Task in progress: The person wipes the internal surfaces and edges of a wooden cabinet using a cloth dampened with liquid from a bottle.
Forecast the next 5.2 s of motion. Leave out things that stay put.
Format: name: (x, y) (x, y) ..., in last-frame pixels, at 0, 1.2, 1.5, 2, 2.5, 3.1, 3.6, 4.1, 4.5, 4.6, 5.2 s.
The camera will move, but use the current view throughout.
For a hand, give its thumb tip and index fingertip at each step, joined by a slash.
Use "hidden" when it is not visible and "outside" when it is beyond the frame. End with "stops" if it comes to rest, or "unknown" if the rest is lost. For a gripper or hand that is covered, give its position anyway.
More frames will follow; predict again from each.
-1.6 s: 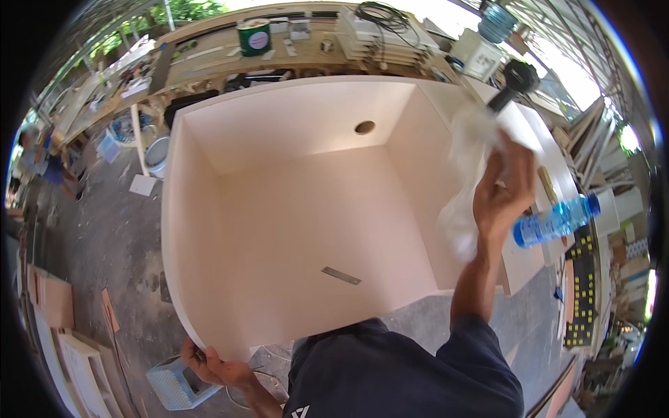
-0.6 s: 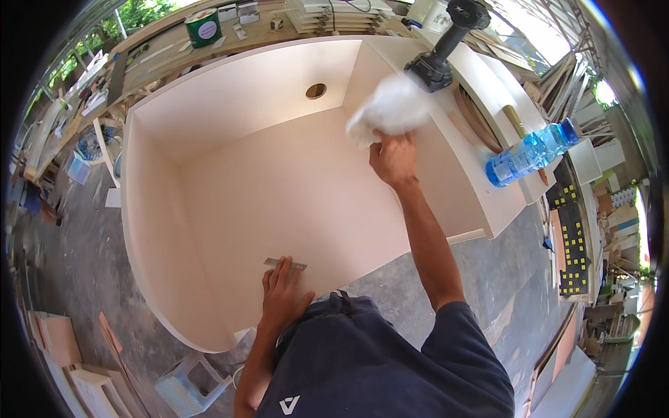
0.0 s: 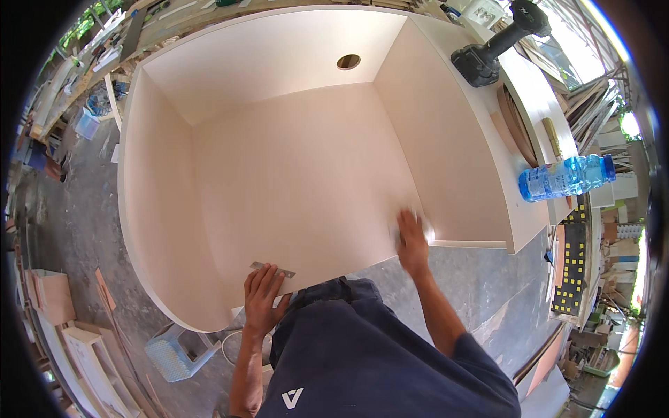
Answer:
white cloth: (420, 228) (315, 263) (383, 301) (402, 164) (271, 324) (276, 330) (393, 213) (387, 225) (417, 226) (416, 226) (418, 221)
flat metal blade: (273, 270) (156, 330) (139, 336) (123, 359) (134, 394) (178, 368) (312, 217) (387, 238) stops
blue-capped plastic bottle: (565, 178) (565, 178) (565, 178) (565, 178) (565, 178) (565, 178) (565, 178) (565, 178) (565, 178) (565, 178) (572, 135)
left hand: (288, 295)/(282, 274) (148, 342)/(138, 327) (132, 346)/(127, 333) (116, 371)/(112, 368) (128, 405)/(128, 394) (199, 345)/(188, 343) (307, 216)/(304, 207) (390, 223)/(382, 207) (463, 200)/(464, 166) (513, 193)/(519, 141) (562, 158)/(567, 106)
right hand: (402, 237)/(398, 221) (330, 283)/(317, 267) (400, 301)/(396, 294) (387, 183)/(398, 168) (286, 298)/(269, 298) (304, 317)/(290, 320) (402, 220)/(398, 209) (408, 222)/(404, 208) (423, 225)/(417, 216) (424, 224)/(417, 214) (438, 218)/(421, 196)

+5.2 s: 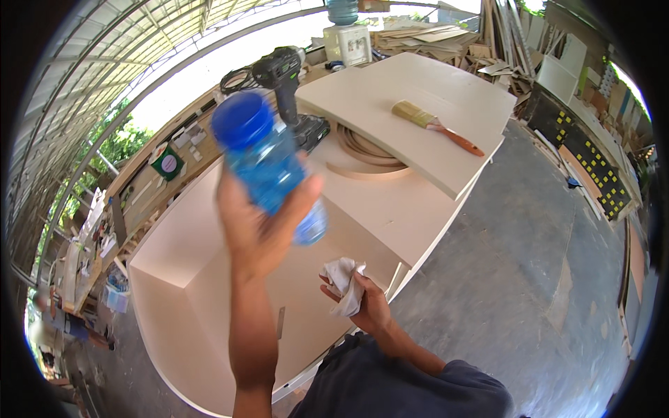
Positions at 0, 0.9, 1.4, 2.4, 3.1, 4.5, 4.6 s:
white cloth: (344, 284) (307, 295) (310, 291) (331, 266) (310, 289) (138, 280) (139, 288)
blue-capped plastic bottle: (270, 170) (253, 321) (249, 315) (295, 286) (299, 251) stops
left hand: (310, 178)/(281, 137) (272, 325)/(262, 306) (271, 317)/(261, 302) (313, 296)/(300, 275) (293, 265)/(275, 249) (189, 393)/(188, 385) (188, 394)/(187, 386)
right hand: (357, 273)/(338, 263) (313, 284)/(302, 276) (317, 281)/(305, 273) (340, 255)/(326, 250) (325, 279)/(306, 272) (154, 290)/(139, 284) (156, 297)/(140, 291)

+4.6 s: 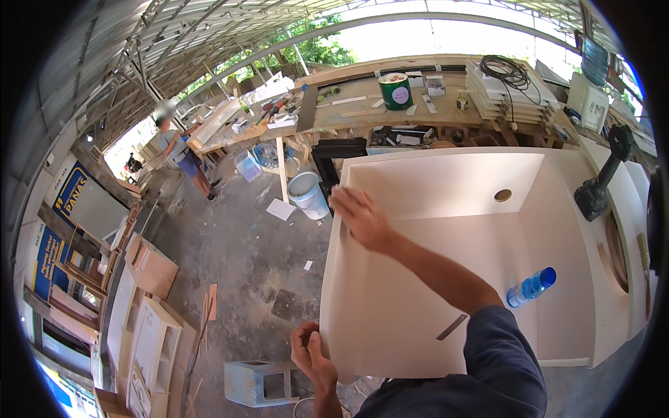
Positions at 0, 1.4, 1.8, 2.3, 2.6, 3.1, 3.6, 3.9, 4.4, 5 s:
white cloth: (337, 192) (384, 226) (390, 211) (379, 278) (368, 252) (376, 254) (369, 345) (370, 386) (349, 283) (353, 231)
left hand: (312, 333)/(316, 323) (320, 331)/(327, 322) (315, 331)/(324, 324) (309, 333)/(317, 324) (316, 326)/(322, 316) (327, 330)/(330, 320) (317, 331)/(323, 320) (312, 332)/(317, 323) (303, 336)/(309, 326) (301, 339)/(310, 328)
right hand: (349, 213)/(337, 195) (370, 225)/(374, 211) (374, 210)/(375, 196) (358, 294)/(366, 274) (361, 241)/(369, 218) (379, 257)/(380, 239) (365, 350)/(366, 329) (373, 379)/(368, 368) (337, 317)/(348, 283) (348, 270)/(353, 239)

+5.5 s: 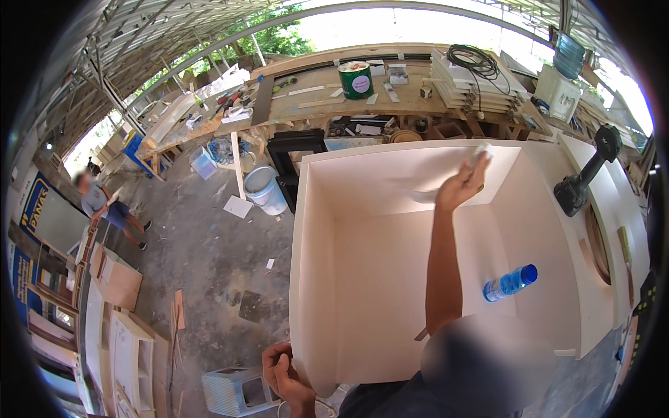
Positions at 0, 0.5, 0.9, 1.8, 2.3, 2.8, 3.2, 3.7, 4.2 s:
white cloth: (480, 156) (364, 165) (386, 166) (456, 155) (393, 142) (464, 133) (507, 153) (456, 212) (490, 204)
left hand: (281, 357)/(284, 347) (278, 359)/(281, 347) (280, 357)/(283, 346) (277, 357)/(280, 345) (274, 355)/(277, 342) (277, 350)/(278, 335) (294, 364)/(278, 345) (296, 354)/(289, 334) (301, 361)/(279, 340)
right hand: (461, 162)/(476, 153) (362, 184)/(365, 164) (359, 182)/(370, 163) (420, 162)/(447, 152) (392, 160)/(390, 138) (465, 152)/(477, 131) (488, 172)/(506, 160) (427, 204)/(453, 204) (475, 187)/(484, 191)

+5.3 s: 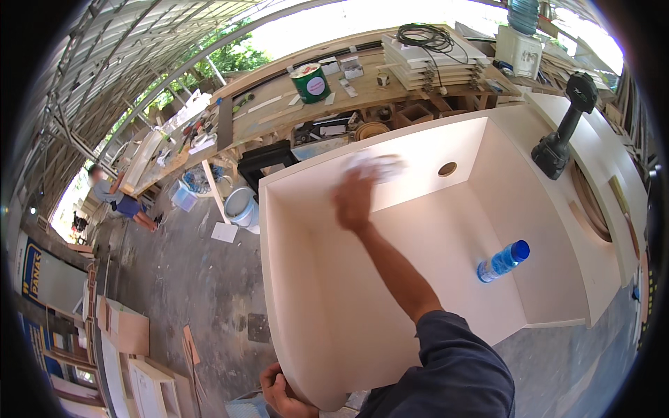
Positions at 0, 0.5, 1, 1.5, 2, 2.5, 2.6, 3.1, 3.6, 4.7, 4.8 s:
white cloth: (374, 167) (323, 213) (308, 197) (402, 178) (458, 186) (460, 185) (446, 184) (321, 222) (281, 205) (286, 188) (297, 203)
left hand: (274, 378)/(279, 366) (280, 378)/(282, 365) (281, 378)/(282, 364) (270, 376)/(272, 361) (269, 374)/(274, 357) (271, 376)/(274, 361) (275, 374)/(278, 359) (278, 372)/(281, 359) (280, 367)/(280, 356) stops
right hand: (340, 188)/(349, 168) (329, 229)/(307, 218) (322, 214)/(302, 202) (378, 182)/(389, 164) (430, 167)/(446, 174) (444, 168)/(455, 175) (434, 176)/(440, 182) (315, 217)/(325, 219) (284, 190)/(289, 187) (275, 189)/(286, 189) (288, 203)/(297, 201)

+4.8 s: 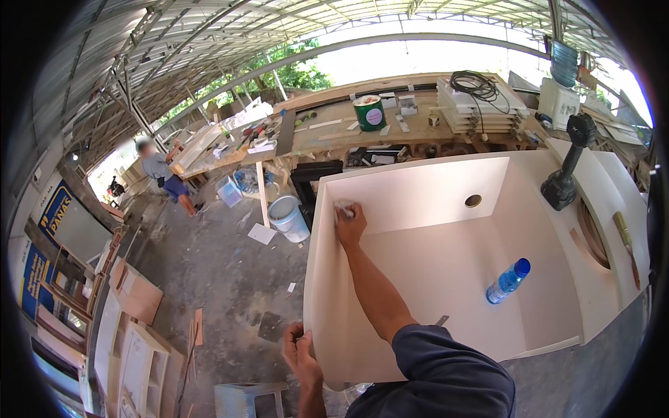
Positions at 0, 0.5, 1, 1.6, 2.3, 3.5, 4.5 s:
white cloth: (345, 209) (347, 316) (344, 333) (330, 340) (324, 345) (329, 352) (325, 355)
flat metal blade: (440, 323) (440, 323) (440, 323) (457, 349) (504, 351) (359, 240) (352, 239)
left hand: (305, 333)/(306, 326) (337, 349)/(319, 332) (328, 345)/(324, 337) (327, 339)/(319, 331) (324, 347)/(313, 339) (334, 361)/(319, 352) (327, 364)/(313, 356)
right hand: (337, 207)/(345, 208) (349, 316)/(348, 310) (437, 328)/(444, 316) (449, 360)/(480, 340) (505, 350)/(513, 346) (364, 239)/(364, 237) (353, 239)/(354, 236)

